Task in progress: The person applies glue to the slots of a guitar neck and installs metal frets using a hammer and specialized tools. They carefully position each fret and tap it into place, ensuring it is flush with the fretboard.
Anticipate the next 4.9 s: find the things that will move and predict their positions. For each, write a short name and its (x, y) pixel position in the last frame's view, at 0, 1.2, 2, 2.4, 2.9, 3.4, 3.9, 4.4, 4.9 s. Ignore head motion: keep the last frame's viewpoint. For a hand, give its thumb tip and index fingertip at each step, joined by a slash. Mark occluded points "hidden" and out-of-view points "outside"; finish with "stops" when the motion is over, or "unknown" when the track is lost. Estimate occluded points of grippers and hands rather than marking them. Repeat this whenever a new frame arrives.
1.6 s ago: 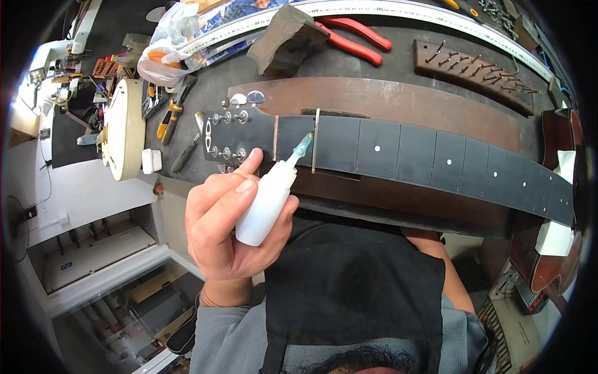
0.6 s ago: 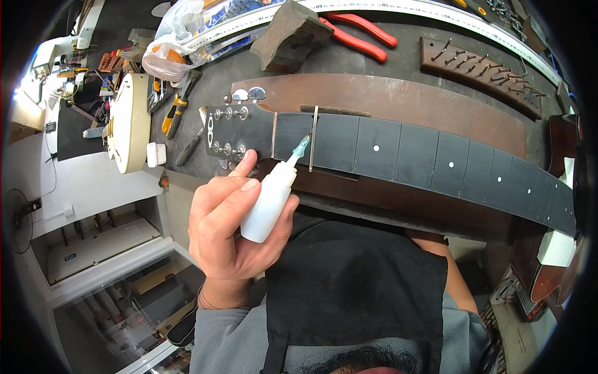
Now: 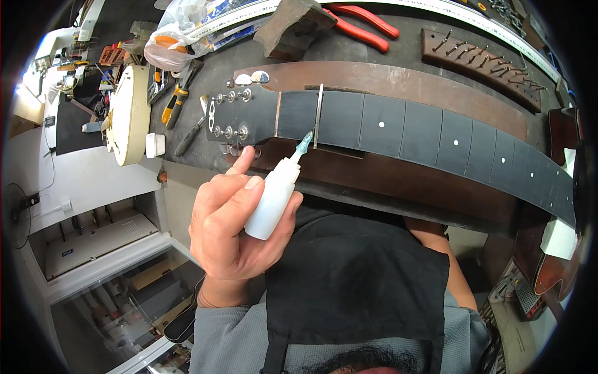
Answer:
white glue bottle with blue nozzle: (273, 196) (273, 211) (260, 223) (273, 181) (271, 173) (271, 165) (271, 183) (272, 195) (270, 202)
left hand: (294, 196)/(263, 176) (294, 209)/(263, 194) (286, 225)/(247, 206) (293, 177)/(260, 160) (290, 169)/(260, 153) (287, 163)/(257, 148) (298, 178)/(260, 166) (291, 190)/(260, 179) (288, 195)/(260, 186)

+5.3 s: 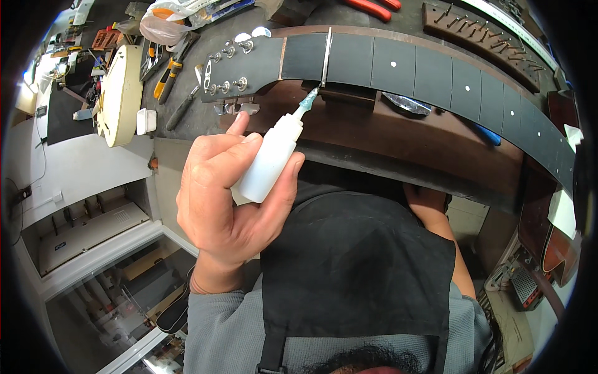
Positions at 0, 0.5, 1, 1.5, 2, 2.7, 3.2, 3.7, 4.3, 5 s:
white glue bottle with blue nozzle: (271, 157) (221, 166) (257, 144) (263, 141) (261, 154) (257, 156) (176, 107) (127, 79) (133, 101) (172, 61)
left hand: (299, 154)/(261, 137) (263, 166)/(208, 142) (288, 146)/(250, 126) (296, 143)/(258, 124) (287, 153)/(254, 133) (292, 157)/(251, 134) (168, 129)/(200, 93) (127, 112)/(148, 74) (131, 121)/(143, 97) (178, 68)/(176, 63)
right hand: (403, 180)/(414, 160) (404, 179)/(415, 161) (402, 183)/(414, 163) (403, 183)/(412, 164) (403, 180)/(414, 161) (403, 181)/(415, 161) (406, 185)/(417, 167) (413, 192)/(417, 174) (408, 175)/(415, 157) (406, 226)/(418, 206)

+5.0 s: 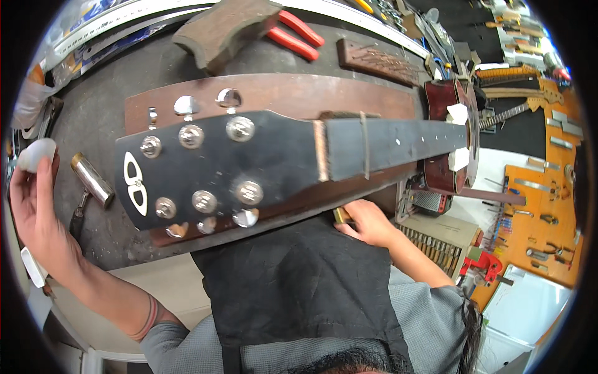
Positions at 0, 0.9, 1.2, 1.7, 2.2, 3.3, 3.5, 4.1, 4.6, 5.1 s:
white glue bottle with blue nozzle: (36, 155) (69, 130) stops
small steel hammer with blue handle: (406, 146) (406, 146) (415, 156) (435, 177) (400, 108) (393, 98) (391, 98) (389, 97) (411, 72) (454, 100)
brass block: (342, 215) (369, 138) (374, 138) (412, 116) stops
left hand: (42, 166)/(36, 155) (68, 148)/(50, 134) (72, 165)/(55, 158) (73, 174)/(62, 165) (73, 177)/(66, 167) (69, 184)/(64, 174) (69, 184)/(64, 175) (70, 181)/(66, 173) (66, 191)/(65, 179) (64, 178)/(42, 165)
right hand: (338, 227)/(337, 207) (385, 131)/(388, 117) (394, 129)/(398, 112) (436, 182)/(428, 170) (406, 112)/(404, 104) (399, 94)/(393, 89) (395, 94)/(391, 89) (392, 97)/(391, 90) (425, 76)/(405, 66) (453, 105)/(437, 89)

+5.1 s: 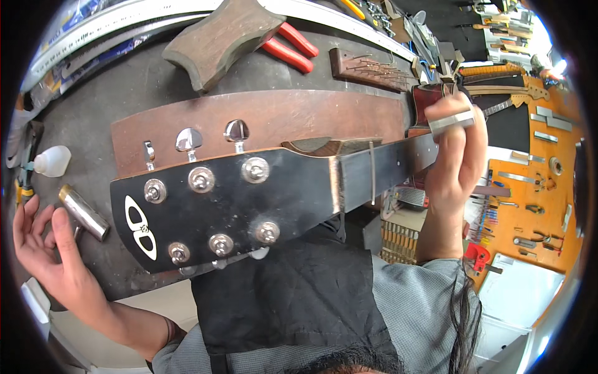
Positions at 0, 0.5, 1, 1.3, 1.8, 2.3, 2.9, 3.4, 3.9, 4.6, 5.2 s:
white glue bottle with blue nozzle: (52, 162) (47, 170) (240, 327) (378, 278) (390, 262) (356, 268) (335, 248) (335, 242) (341, 244) (340, 259) (342, 271)
small steel hammer with blue handle: (451, 122) (372, 191) (402, 168) stops
left hand: (53, 213)/(28, 200) (46, 172)/(43, 166) (190, 353)/(109, 266) (325, 332)/(250, 272) (344, 291)/(289, 269) (315, 258)/(280, 269) (310, 233)/(309, 231) (310, 232)/(315, 224) (316, 234)/(324, 226) (321, 247)/(322, 244) (321, 258)/(330, 258)
right hand: (450, 124)/(433, 106) (357, 190)/(364, 182) (363, 161)/(373, 145) (360, 166)/(370, 146) (365, 157)/(373, 134) (364, 148)/(378, 128) (367, 146)/(380, 125) stops

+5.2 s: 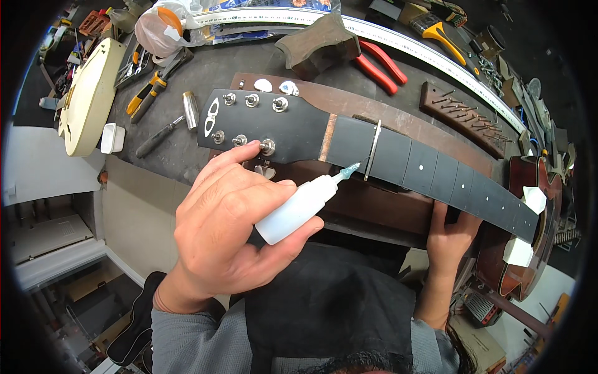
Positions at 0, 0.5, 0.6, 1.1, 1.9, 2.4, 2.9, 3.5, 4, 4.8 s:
white glue bottle with blue nozzle: (296, 209) (295, 216) (295, 217) (290, 223) (303, 194) (303, 191) (306, 197) (302, 213) (299, 223) (285, 246)
left hand: (307, 218)/(293, 188) (307, 224)/(293, 196) (305, 226)/(293, 196) (303, 230)/(287, 200) (317, 198)/(305, 167) (317, 196)/(308, 162) (316, 200)/(307, 170) (313, 215)/(302, 186) (309, 225)/(300, 196) (307, 254)/(279, 221)

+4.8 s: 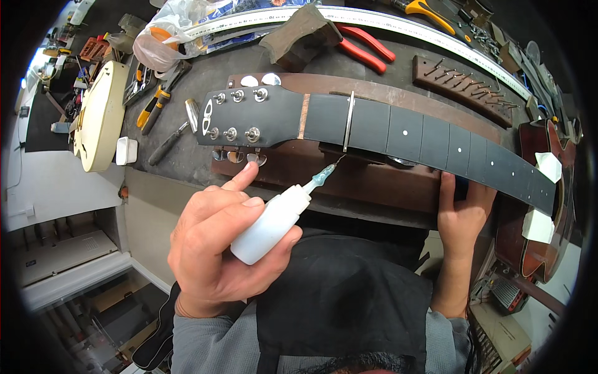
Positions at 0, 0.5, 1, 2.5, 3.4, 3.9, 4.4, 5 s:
white glue bottle with blue nozzle: (271, 223) (203, 184) (232, 189) (284, 185) (279, 197) stops
left hand: (297, 233)/(260, 197) (201, 197)/(198, 160) (238, 199)/(210, 166) (293, 188)/(267, 163) (290, 198)/(265, 174) stops

